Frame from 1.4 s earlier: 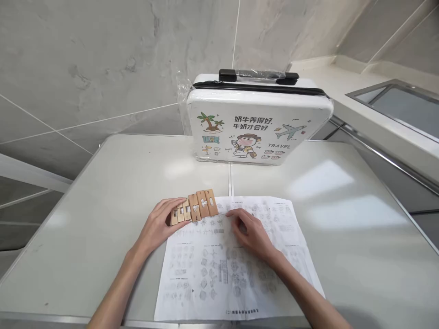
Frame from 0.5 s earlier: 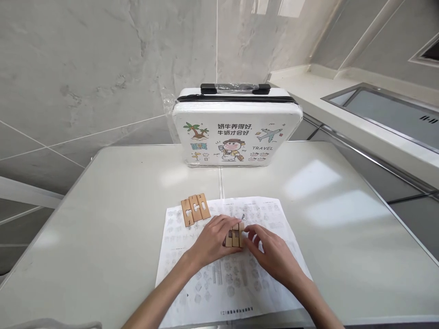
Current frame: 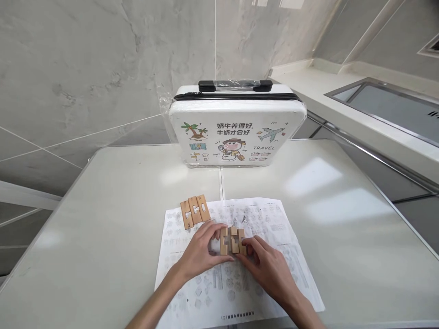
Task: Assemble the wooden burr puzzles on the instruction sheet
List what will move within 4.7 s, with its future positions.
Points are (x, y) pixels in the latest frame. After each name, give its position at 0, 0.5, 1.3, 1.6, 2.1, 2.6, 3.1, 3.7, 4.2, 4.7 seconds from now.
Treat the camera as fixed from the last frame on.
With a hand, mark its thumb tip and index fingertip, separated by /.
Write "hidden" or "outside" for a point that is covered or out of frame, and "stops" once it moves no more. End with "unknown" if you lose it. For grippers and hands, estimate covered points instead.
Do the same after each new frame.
small light wooden burr puzzle: (232, 241) (227, 238) (225, 239) (223, 234) (224, 232) (226, 238) (225, 242) (222, 239) (223, 244) (256, 214)
left hand: (237, 262)/(230, 229) (234, 261)/(228, 225) (234, 268)/(229, 230) (232, 259)/(224, 224) (232, 252)/(223, 222) (235, 261)/(229, 227) (238, 270)/(233, 233) (230, 270)/(228, 230) (229, 274)/(232, 235) (226, 247)/(227, 223)
right hand: (239, 251)/(241, 247) (243, 252)/(231, 240) (239, 243)/(236, 237) (237, 245)/(242, 242) (237, 249)/(238, 243) (240, 248)/(239, 243) (237, 251)/(234, 247) (237, 248)/(233, 239) (233, 250)/(242, 270) (265, 223)/(269, 235)

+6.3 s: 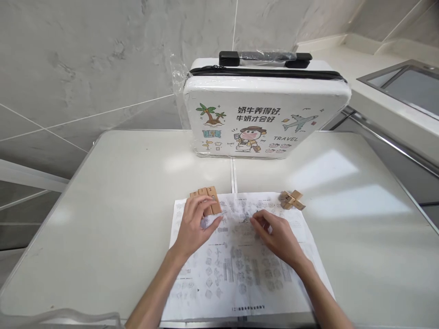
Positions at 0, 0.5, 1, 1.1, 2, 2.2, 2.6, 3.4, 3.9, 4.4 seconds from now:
notched wooden puzzle slat: (194, 196) hidden hidden hidden (209, 221) (206, 213) (206, 206) (225, 224) (225, 226) (225, 230)
C-notched wooden puzzle slat: (204, 199) (206, 205) (209, 211) (212, 215) (216, 224) stops
wooden puzzle slat with oval slot: (214, 200) (215, 200) (217, 207) (220, 211) (230, 228) (231, 227) (236, 223) (234, 219) (235, 224) (230, 231)
left hand: (220, 216)/(217, 204) (220, 216)/(213, 188) (221, 220)/(217, 193) (224, 224)/(221, 196) (211, 213)/(205, 210) (210, 211)/(205, 207) (208, 208)/(206, 208) (220, 222)/(224, 232) (221, 226)/(223, 235) (223, 229)/(229, 236)
right hand: (251, 220)/(255, 227) (245, 216)/(246, 221) (245, 215)/(246, 221) (245, 215)/(245, 221) (230, 244)/(227, 212) (231, 241)/(229, 212) (234, 237)/(237, 208) (239, 246)/(233, 205) (238, 255)/(232, 211) (234, 262)/(228, 218)

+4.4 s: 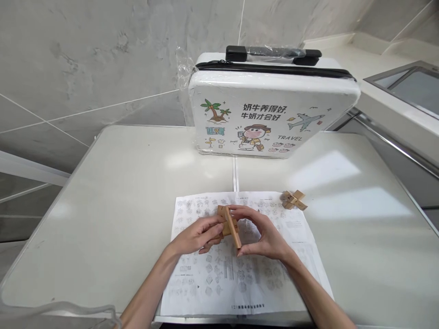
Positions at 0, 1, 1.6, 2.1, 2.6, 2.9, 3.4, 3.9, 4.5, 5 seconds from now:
notched wooden puzzle slat: (227, 228) (234, 224) (233, 224) (215, 205) (209, 198) (209, 198) (210, 198) (214, 201) (227, 213) (231, 220)
C-notched wooden puzzle slat: (221, 216) (221, 216) (221, 216) (221, 216) (219, 225) (237, 209) (247, 206) (250, 206) (244, 219) (240, 220)
wooden puzzle slat with oval slot: (233, 228) (231, 226) (234, 224) (215, 200) (209, 195) (208, 194) (210, 194) (214, 196) (226, 207) (229, 212)
left hand: (225, 226)/(230, 233) (227, 221)/(233, 228) (228, 222)/(230, 234) (212, 204)/(219, 214) (207, 200)/(217, 204) (207, 199)/(216, 202) (207, 200)/(217, 201) (212, 202)/(221, 205) (225, 214)/(235, 219) (228, 220)/(240, 228)
right hand: (235, 259)/(230, 215) (231, 252)/(229, 211) (238, 252)/(231, 210) (226, 238)/(230, 203) (223, 236)/(224, 209) (243, 220)/(243, 194) (248, 209)/(247, 187) (254, 201)/(248, 210) (248, 216)/(240, 223) (246, 218)/(235, 211)

